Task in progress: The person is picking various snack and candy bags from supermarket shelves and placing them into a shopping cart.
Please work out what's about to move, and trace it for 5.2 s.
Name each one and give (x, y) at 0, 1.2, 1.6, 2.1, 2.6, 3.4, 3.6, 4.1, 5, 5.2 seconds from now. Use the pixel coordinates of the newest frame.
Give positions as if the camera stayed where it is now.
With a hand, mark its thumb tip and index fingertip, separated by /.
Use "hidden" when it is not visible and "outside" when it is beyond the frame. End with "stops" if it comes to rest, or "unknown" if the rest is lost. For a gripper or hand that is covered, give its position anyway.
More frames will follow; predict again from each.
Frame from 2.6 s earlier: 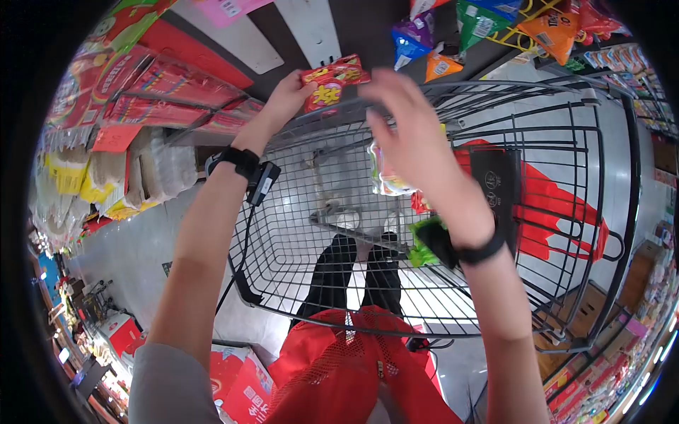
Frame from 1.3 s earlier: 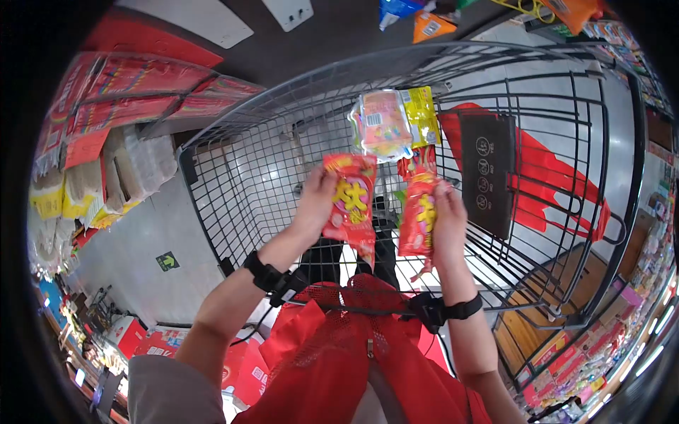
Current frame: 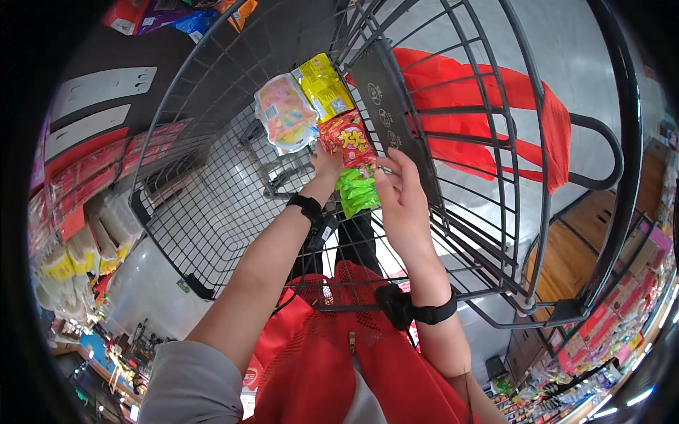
strip of green Dada gum bags: hidden hidden hidden hidden hidden hidden hidden (63, 318) (232, 290) (272, 236)
left hand: (341, 146)/(315, 135) (347, 149)/(335, 145) (345, 155)/(346, 154) (302, 162)/(304, 146) unknown
right hand: (379, 173)/(391, 150) (416, 155)/(412, 145) (414, 155)/(409, 146) (409, 165)/(408, 152) (147, 277)/(136, 225) unknown

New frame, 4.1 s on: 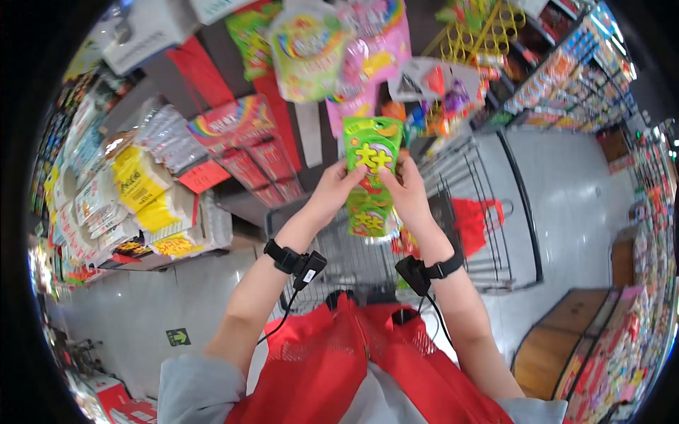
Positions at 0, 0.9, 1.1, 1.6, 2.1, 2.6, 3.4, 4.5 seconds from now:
strip of green Dada gum bags: (371, 175) (395, 251) (387, 258) (393, 255) (390, 248) (385, 248) (380, 250) (380, 250)
green cup-shaped Skittles lollipop pouch: (309, 53) (309, 53) (309, 53) (309, 53) (309, 53) (309, 53) (309, 53) (331, 49)
left hand: (367, 167)/(373, 165) (399, 261)/(400, 242) (394, 249)/(391, 246) (393, 255)/(388, 246) (386, 251)/(387, 241) (381, 253)/(382, 242) (368, 223)/(366, 212) (299, 84)/(299, 91)
right hand: (380, 167)/(386, 156) (405, 245)/(414, 233) (434, 247)/(444, 236) (448, 260)/(452, 252) (443, 262)/(446, 253) (441, 263)/(444, 255) (449, 266)/(451, 258) (411, 199)/(413, 177)

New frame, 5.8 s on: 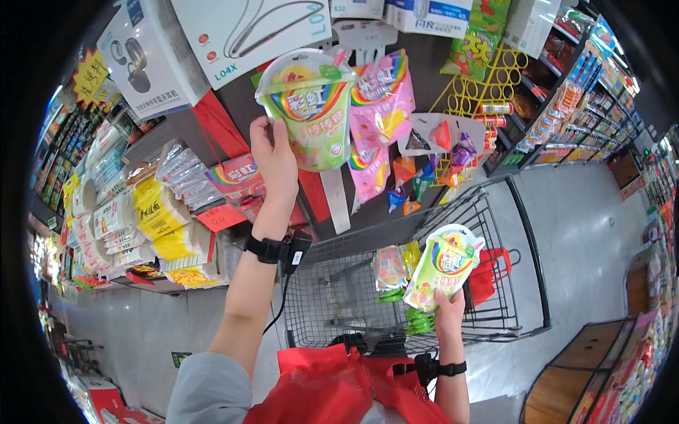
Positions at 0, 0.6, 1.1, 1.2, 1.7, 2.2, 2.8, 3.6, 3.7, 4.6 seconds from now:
green cup-shaped Skittles lollipop pouch: (445, 267) (485, 296) (472, 297) (466, 293) (414, 316) (401, 303) (416, 302) (409, 279) (406, 277) (366, 283)
green cup-shaped Skittles lollipop pouch: (310, 109) (385, 294) hidden hidden hidden (386, 316) (391, 313) (361, 272) (362, 271) (363, 258)
left hand: (276, 118)/(278, 117) (376, 282)/(374, 281) (390, 305)/(393, 301) (389, 306)/(392, 302) (380, 304)/(380, 299) (392, 311)/(395, 299) (383, 322)/(384, 322) (357, 282)/(355, 280) (357, 282)/(355, 279) (361, 286)/(361, 281)
right hand: (436, 285)/(446, 270) (475, 308)/(481, 304) (467, 309)/(474, 304) (462, 305)/(469, 300) (415, 312)/(416, 315) (391, 313)/(389, 315) (414, 303)/(414, 305) (416, 286)/(416, 286) (412, 283)/(411, 282) (387, 287)/(386, 284)

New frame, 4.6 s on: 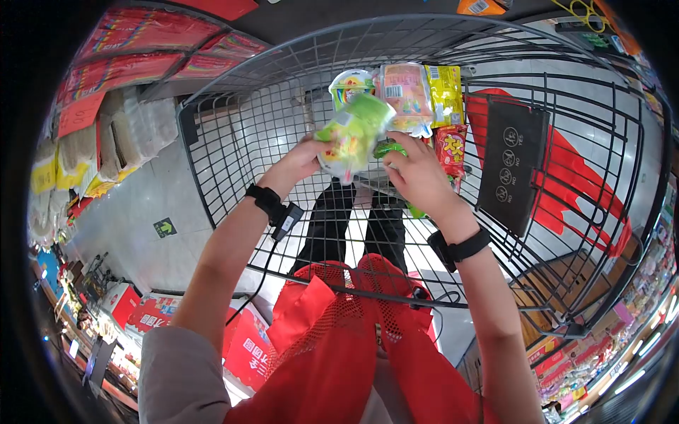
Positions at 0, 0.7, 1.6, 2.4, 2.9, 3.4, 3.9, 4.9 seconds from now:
green cup-shaped Skittles lollipop pouch: (353, 137) (357, 104) (358, 102) (348, 103) stops
left hand: (341, 146)/(345, 133) (345, 118)/(336, 114) (346, 126)/(346, 125) (334, 128)/(331, 129) (319, 127)/(308, 108) unknown
right hand: (392, 169)/(391, 161) (393, 172)/(392, 165) (404, 175)/(405, 168) (409, 178)/(408, 170) (416, 185)/(415, 174) (432, 243)/(432, 234) (421, 279)/(422, 268) unknown

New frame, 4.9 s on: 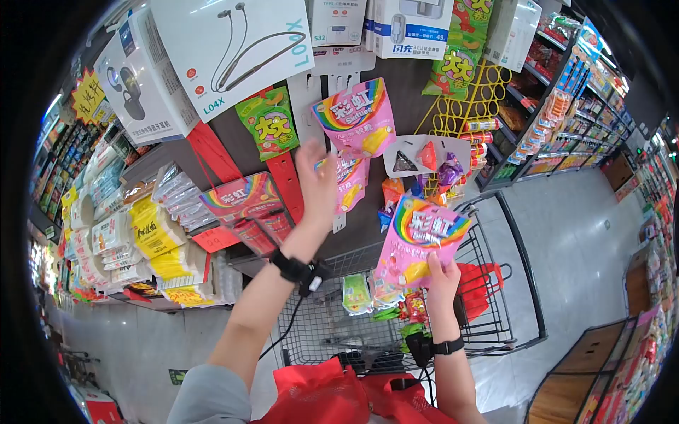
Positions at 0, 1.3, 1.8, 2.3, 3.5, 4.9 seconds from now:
pink Skittles bag: (421, 243) (353, 316) (389, 319) (447, 308) (390, 336) (390, 323)
pink Skittles bag: (356, 120) (364, 285) (361, 321) (380, 341) (382, 327) hidden
left hand: (332, 153)/(318, 139) (342, 277)/(345, 279) (360, 327)/(365, 329) (377, 341)/(379, 341) (377, 334)/(376, 331) (359, 278)/(360, 274)
right hand: (432, 252)/(430, 246) (373, 313)/(370, 315) (402, 314)/(396, 320) (458, 310)/(453, 313) (398, 329)/(392, 329) (384, 282)/(391, 285)

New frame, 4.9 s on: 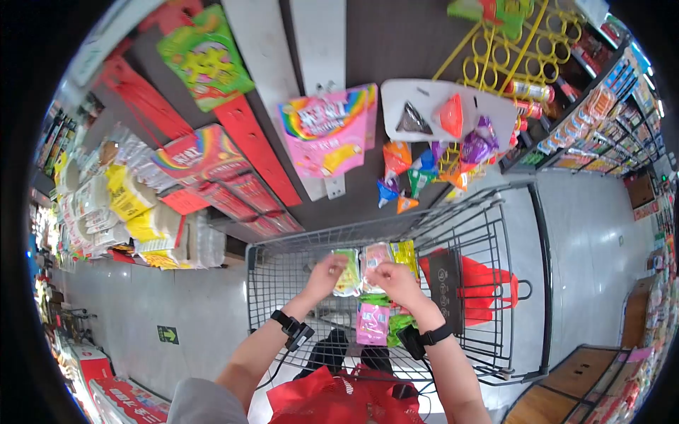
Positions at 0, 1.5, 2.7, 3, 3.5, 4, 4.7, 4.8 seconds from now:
pink Skittles bag: (329, 129) (384, 332) (372, 322) stops
pink Skittles bag: hidden (307, 146) (307, 146) (307, 146) (307, 146) (346, 129) (351, 157) (352, 156)
left hand: (342, 264)/(344, 258) (375, 328)/(380, 323) (361, 314)/(352, 311) (360, 294)/(360, 294) (321, 155)/(306, 141) (307, 132)/(300, 129) (293, 130)/(295, 131) (292, 129)/(295, 130)
right hand: (369, 278)/(377, 283) (395, 326)/(391, 324) (377, 326)/(374, 329) (390, 304)/(385, 304) (383, 323)/(377, 320) (380, 329)/(374, 327) (380, 298)/(376, 290) (381, 266)/(379, 248)

